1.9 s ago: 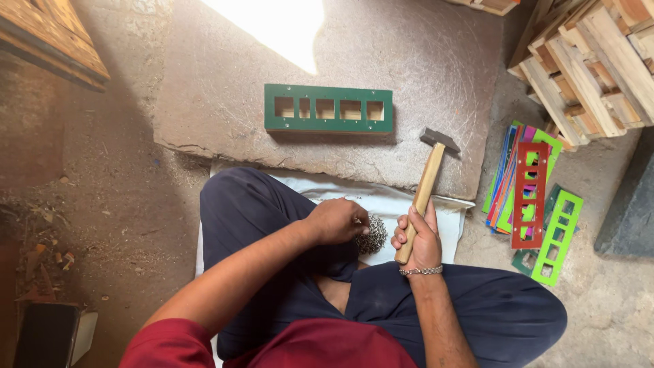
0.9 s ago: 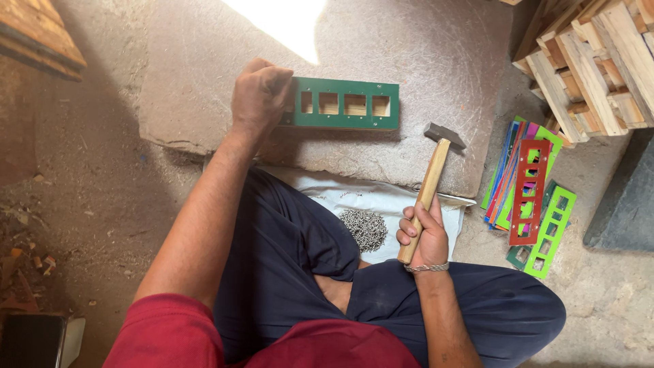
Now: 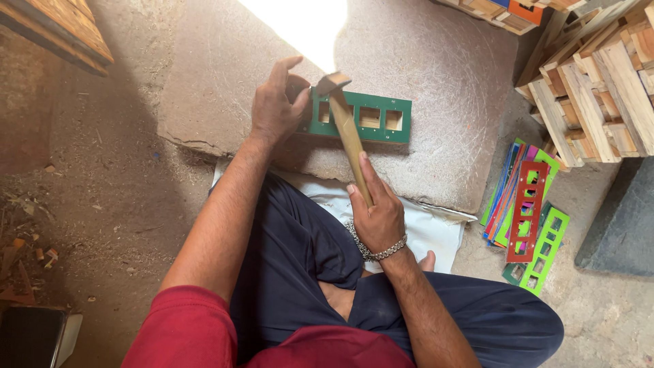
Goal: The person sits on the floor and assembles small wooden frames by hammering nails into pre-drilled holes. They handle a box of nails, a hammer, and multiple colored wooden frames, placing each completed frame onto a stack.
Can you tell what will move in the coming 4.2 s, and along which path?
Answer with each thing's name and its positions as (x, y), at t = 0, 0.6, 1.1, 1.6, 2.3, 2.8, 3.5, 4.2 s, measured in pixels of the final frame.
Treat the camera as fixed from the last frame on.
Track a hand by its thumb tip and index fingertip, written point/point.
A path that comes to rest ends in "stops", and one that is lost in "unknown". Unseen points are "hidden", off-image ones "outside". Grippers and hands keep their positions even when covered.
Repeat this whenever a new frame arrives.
wooden-handled hammer: (350, 138) (348, 131) (369, 130) (331, 135) (378, 156) (425, 197) (407, 204) (388, 186)
wooden box with dark green faceplate: (350, 116) (352, 116) (351, 115) (349, 115) (348, 114) (355, 118) (370, 155) outside
left hand: (308, 86)/(302, 57) (308, 86)/(286, 48) (296, 90)/(280, 49) (287, 90)/(278, 55) (288, 93)/(280, 65) (327, 138)/(333, 80) (320, 198)/(343, 166) outside
right hand: (351, 188)/(362, 152) (350, 181)/(362, 145) (367, 176)/(388, 139) (363, 171)/(368, 138) (371, 202)/(393, 170) (408, 218)/(432, 197) (401, 214)/(408, 199) (375, 206)/(384, 190)

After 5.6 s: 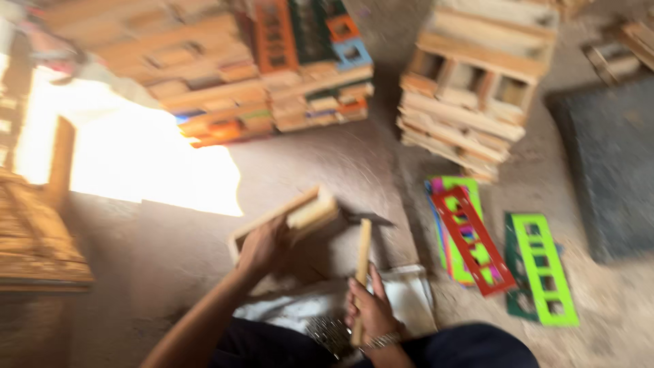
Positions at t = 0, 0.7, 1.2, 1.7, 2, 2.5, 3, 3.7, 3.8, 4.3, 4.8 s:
wooden-handled hammer: (362, 268) (370, 250) (349, 269) (332, 253) (347, 293) (261, 266) (306, 277) (351, 267) stops
rectangular wooden box frame: (285, 225) (261, 221) (259, 239) (259, 239) (257, 236) (288, 223) (283, 225) (258, 224) (259, 224) (254, 233) (266, 232)
dark red faceplate with cutouts: (473, 240) (473, 240) (473, 240) (473, 240) (473, 240) (473, 240) (473, 240) (473, 240) (462, 232) (478, 230) (303, 223)
left hand: (292, 235)/(288, 225) (255, 226)/(255, 218) (264, 232)/(260, 229) (266, 227)/(261, 229) (248, 238)/(239, 221) (255, 248)/(244, 238) (255, 247)/(242, 234) (245, 261)/(236, 247) (243, 256)/(242, 253) (234, 260)/(236, 254) (226, 251)/(227, 233)
right hand: (354, 283)/(369, 264) (367, 260)/(363, 256) (347, 294)/(361, 258) (331, 285)/(338, 249) (344, 328)/(355, 290) (273, 319)/(273, 283) (310, 304)/(312, 265) (403, 260)/(408, 235) (437, 255)/(447, 229) (469, 262)/(493, 230) (327, 252)/(326, 201)

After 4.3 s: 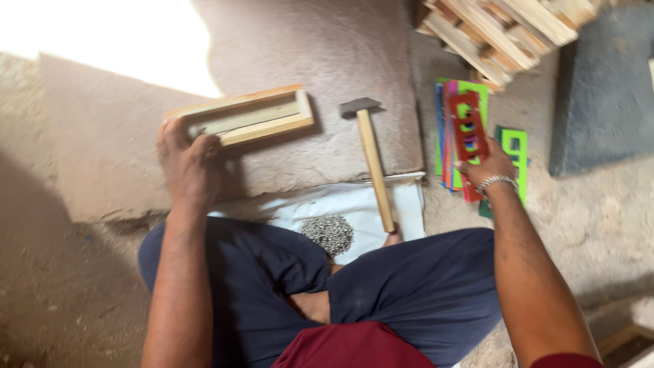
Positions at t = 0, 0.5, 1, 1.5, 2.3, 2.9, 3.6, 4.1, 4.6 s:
rectangular wooden box frame: (240, 119) (259, 119) (258, 121) (259, 124) (263, 117) stops
dark red faceplate with cutouts: (470, 138) (308, 112) (257, 117) (258, 120) (262, 112) stops
left hand: (214, 151)/(217, 144) (203, 138)/(202, 114) (190, 134)/(190, 122) (220, 149)/(177, 111) (226, 153)/(185, 94) (224, 138)/(200, 127) (322, 238)/(323, 232) (325, 228)/(328, 223) (297, 135)/(297, 131)
right hand: (457, 167)/(483, 139) (337, 149)/(344, 86) (297, 135)/(332, 79) (315, 152)/(318, 76) (320, 140)/(328, 67) (313, 142)/(343, 85) (359, 205)/(386, 173) (357, 203)/(383, 174) (356, 199)/(375, 173)

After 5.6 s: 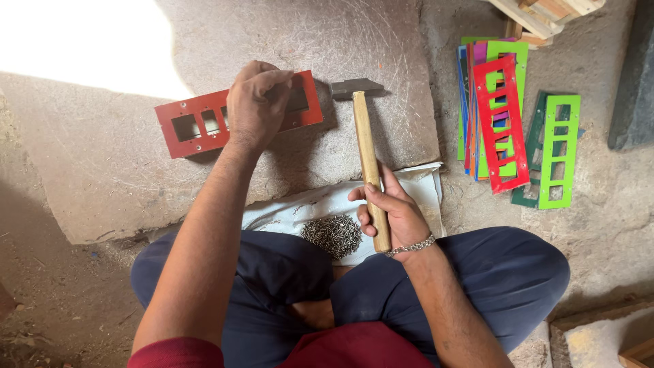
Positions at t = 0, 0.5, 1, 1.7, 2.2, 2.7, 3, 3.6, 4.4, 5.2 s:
wooden-handled hammer: (368, 158) (360, 144) (345, 136) (338, 123) (342, 123) (320, 120) (363, 105) (380, 167) stops
left hand: (288, 81)/(291, 80) (289, 80)/(292, 77) (288, 75)/(288, 63) (285, 76)/(257, 42) (277, 74)/(244, 35) (269, 64)/(253, 40) (268, 71)/(254, 43) (267, 66)/(248, 30) (339, 224)/(336, 221) (212, 133)/(218, 132)
right hand: (369, 188)/(366, 160) (356, 203)/(381, 155) (347, 190)/(365, 144) (344, 178)/(356, 135) (350, 174)/(366, 127) (350, 166)/(359, 129) (350, 159)/(362, 130) (373, 197)/(391, 158) (371, 188)/(382, 157) (372, 190)/(382, 158)

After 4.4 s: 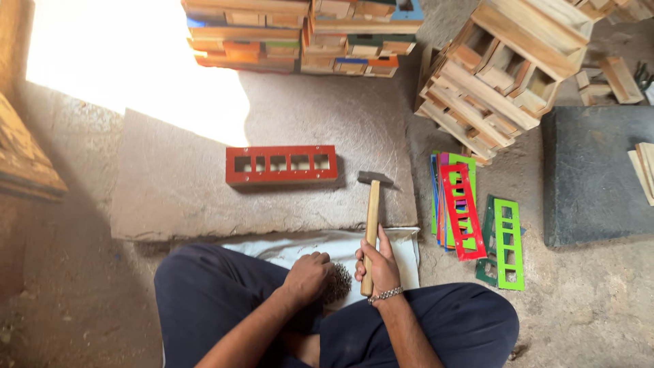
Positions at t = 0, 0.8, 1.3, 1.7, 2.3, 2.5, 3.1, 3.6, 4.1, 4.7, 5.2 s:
wooden-handled hammer: (372, 227) (373, 226) (373, 228) (376, 229) (313, 199) (301, 187) (290, 174) (319, 142) (270, 169) (329, 200) (372, 225)
rectangular wooden box frame: (283, 170) (283, 170) (287, 170) (287, 169) (289, 169) (287, 167) (286, 168) (281, 163) (276, 162) (278, 166) (275, 148)
dark red faceplate with cutouts: (282, 164) (282, 164) (286, 166) (285, 166) (287, 166) (285, 164) (285, 164) (279, 160) (274, 159) (276, 162) (274, 143)
left hand: (331, 277)/(328, 275) (256, 176)/(259, 178) (238, 147)/(248, 148) (243, 146)/(249, 156) (254, 148)/(254, 157) (256, 149)/(254, 147) (251, 152)/(231, 130) (238, 150)/(220, 128) (231, 145)/(221, 132) (242, 149)/(228, 137) (271, 172)/(257, 149)
right hand: (363, 242)/(374, 223) (365, 244)/(374, 223) (366, 246)/(376, 225) (374, 242)/(375, 226) (314, 237)/(325, 204) (302, 222)/(312, 191) (298, 213)/(301, 182) (323, 191)/(332, 160) (288, 209)/(287, 176) (332, 242)/(344, 209) (357, 249)/(377, 225)

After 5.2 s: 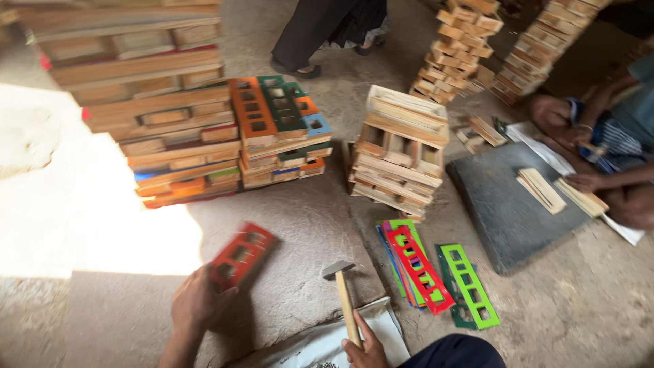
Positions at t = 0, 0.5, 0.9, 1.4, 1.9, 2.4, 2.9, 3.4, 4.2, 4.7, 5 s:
wooden-handled hammer: (347, 310) (340, 314) (347, 318) (315, 278) (306, 290) (346, 320) (333, 304) (337, 319) (336, 320) (333, 319) (337, 324)
rectangular wooden box frame: (237, 266) (235, 281) (250, 283) (250, 283) (245, 284) (238, 275) (244, 299) stops
dark red faceplate with cutouts: (235, 262) (234, 277) (257, 286) (260, 285) (257, 287) (236, 271) (241, 295) stops
left hand: (237, 290)/(219, 272) (234, 293)/(230, 260) (262, 305)/(245, 275) (265, 300)/(247, 278) (266, 299)/(248, 276) (259, 293)/(232, 260) outside/(315, 356) outside (271, 297)/(272, 290) (268, 282)/(267, 271) (347, 298)/(348, 285)
right hand: (341, 341)/(353, 308) (333, 340)/(345, 308) (342, 346)/(354, 314) (329, 326)/(331, 290) (321, 330)/(318, 292) (344, 348)/(352, 313) (329, 332)/(341, 297) (333, 345)/(342, 312) (332, 346)/(341, 313) (330, 344)/(339, 314) (339, 330)/(341, 310)

